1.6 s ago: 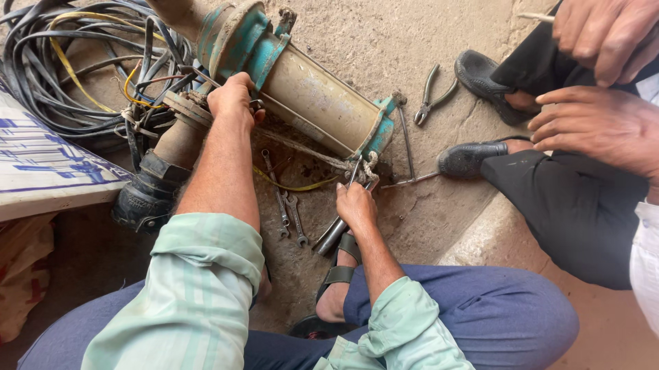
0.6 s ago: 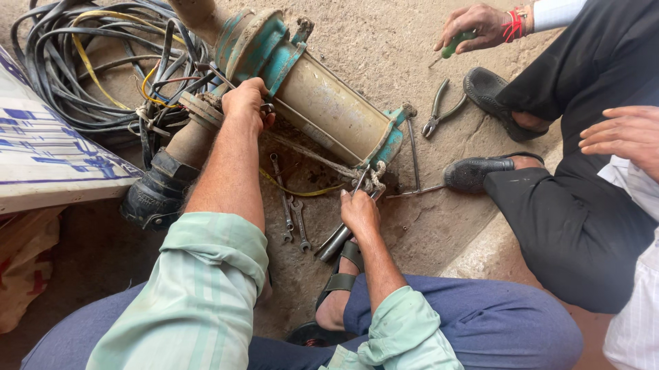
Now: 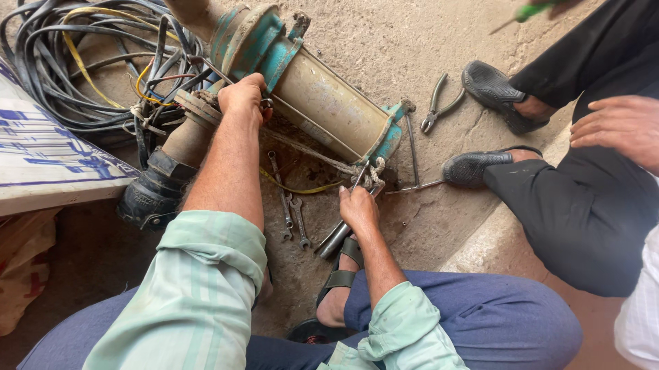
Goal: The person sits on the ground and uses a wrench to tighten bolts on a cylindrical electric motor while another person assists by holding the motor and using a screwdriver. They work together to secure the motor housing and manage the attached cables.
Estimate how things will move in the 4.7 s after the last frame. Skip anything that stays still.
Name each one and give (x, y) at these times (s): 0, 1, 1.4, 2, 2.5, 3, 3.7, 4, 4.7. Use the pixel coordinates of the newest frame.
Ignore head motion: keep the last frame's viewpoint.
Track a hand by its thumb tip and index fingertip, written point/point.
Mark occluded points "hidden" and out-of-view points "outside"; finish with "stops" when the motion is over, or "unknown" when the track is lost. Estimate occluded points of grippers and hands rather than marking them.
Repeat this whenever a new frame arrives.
small shiny silver wrench: (359, 178) (360, 176) (381, 163) (367, 176) (361, 178) (381, 159) (364, 179) (383, 155) (374, 167)
right hand: (341, 187)/(348, 201) (345, 189)/(367, 173) (382, 153)/(383, 164) (361, 182)/(369, 178) (353, 185)/(367, 172) (388, 151)/(392, 138) (359, 189)/(370, 171) (391, 149)/(394, 136) (382, 164)/(382, 157)

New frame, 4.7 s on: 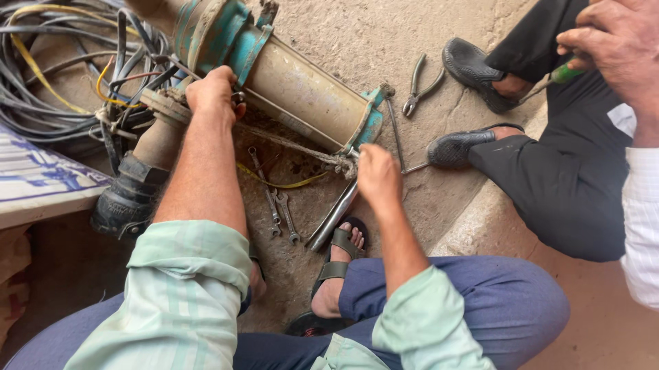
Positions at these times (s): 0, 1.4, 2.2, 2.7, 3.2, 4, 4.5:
small shiny silver wrench: (357, 155) (345, 170) (363, 162) (365, 152) (358, 155) (350, 162) (347, 162)
right hand: (365, 151)/(365, 144) (335, 190)/(352, 170) (368, 161)/(369, 160) (366, 146)/(370, 143) (361, 152)/(362, 149) (347, 169)/(353, 155) (342, 171)/(349, 160)

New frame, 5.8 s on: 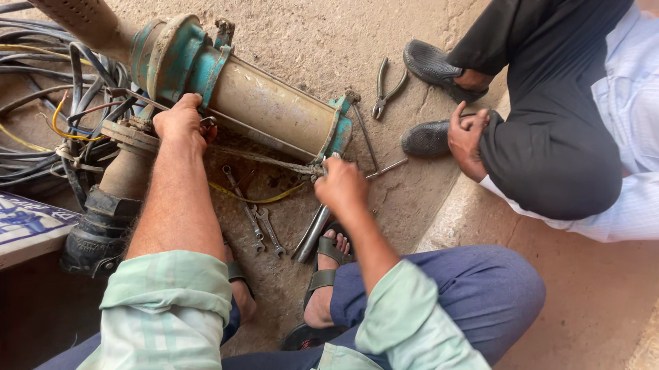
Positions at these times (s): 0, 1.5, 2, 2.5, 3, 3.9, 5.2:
left hand: (197, 94)/(195, 104) (200, 98)/(198, 103) (199, 98)/(196, 102) (198, 96)/(196, 102) (200, 95)/(198, 102) (196, 93)/(194, 102) (191, 121)/(195, 127)

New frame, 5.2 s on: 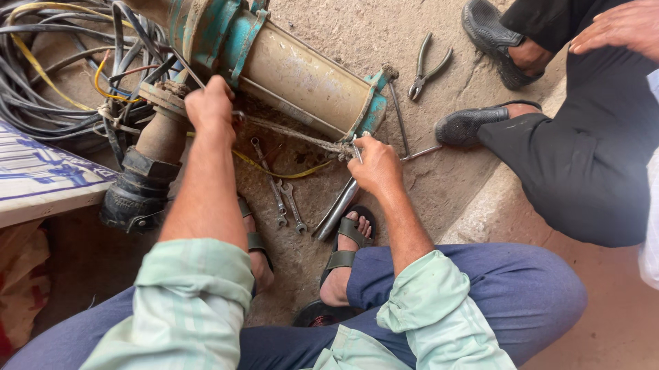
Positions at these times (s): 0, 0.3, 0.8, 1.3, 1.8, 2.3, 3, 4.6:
small shiny silver wrench: (357, 154) (359, 149) (356, 146) (332, 164) (322, 158) (390, 119) (396, 85) (392, 118)
long dark ring spanner: (201, 84) (256, 149) (213, 55) outside outside outside outside outside
left hand: (223, 89)/(227, 96) (275, 154)/(269, 162) (241, 72)/(249, 85) outside outside outside outside outside
right hand: (356, 160)/(358, 142) (362, 160)/(361, 143) (353, 152)/(357, 140) (329, 174)/(333, 162) (321, 170)/(323, 155) (396, 125)/(394, 118) (401, 65)/(397, 71) (382, 121)/(379, 131)

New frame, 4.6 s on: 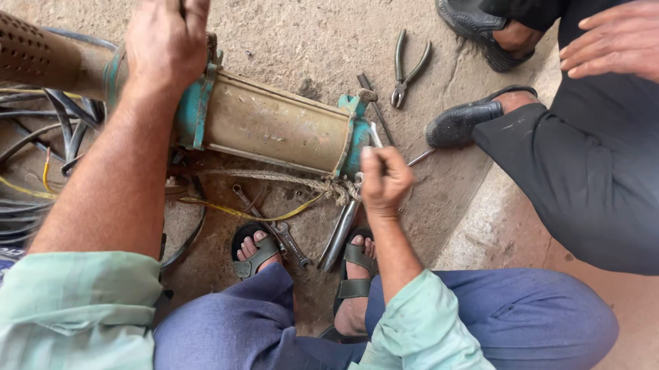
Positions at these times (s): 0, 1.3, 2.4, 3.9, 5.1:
small shiny silver wrench: (378, 142) (370, 100) (377, 100) (354, 146) (313, 214)
long dark ring spanner: (183, 9) (183, 27) (185, 26) hidden hidden
left hand: outside/(188, 1) (185, 35)/(181, 41) (187, 36)/(183, 27) (188, 30)/(183, 26) (184, 31)/(181, 26)
right hand: (368, 148)/(367, 158) (374, 27)/(373, 49) (391, 30)/(388, 54) (321, 168)/(328, 170) (306, 224)/(305, 211)

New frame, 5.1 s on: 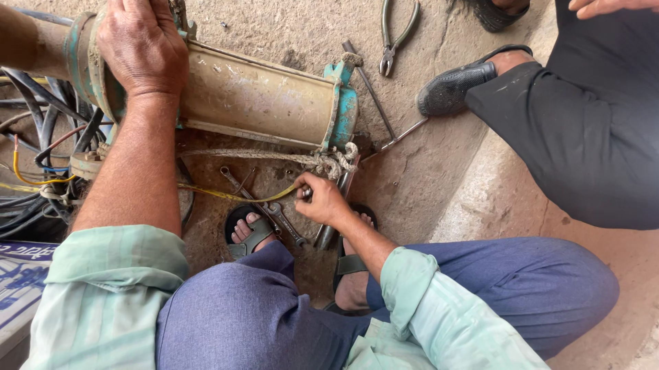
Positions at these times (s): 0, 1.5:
small shiny silver wrench: (307, 192) (372, 69)
right hand: (300, 202)/(298, 190) (377, 51)/(367, 67)

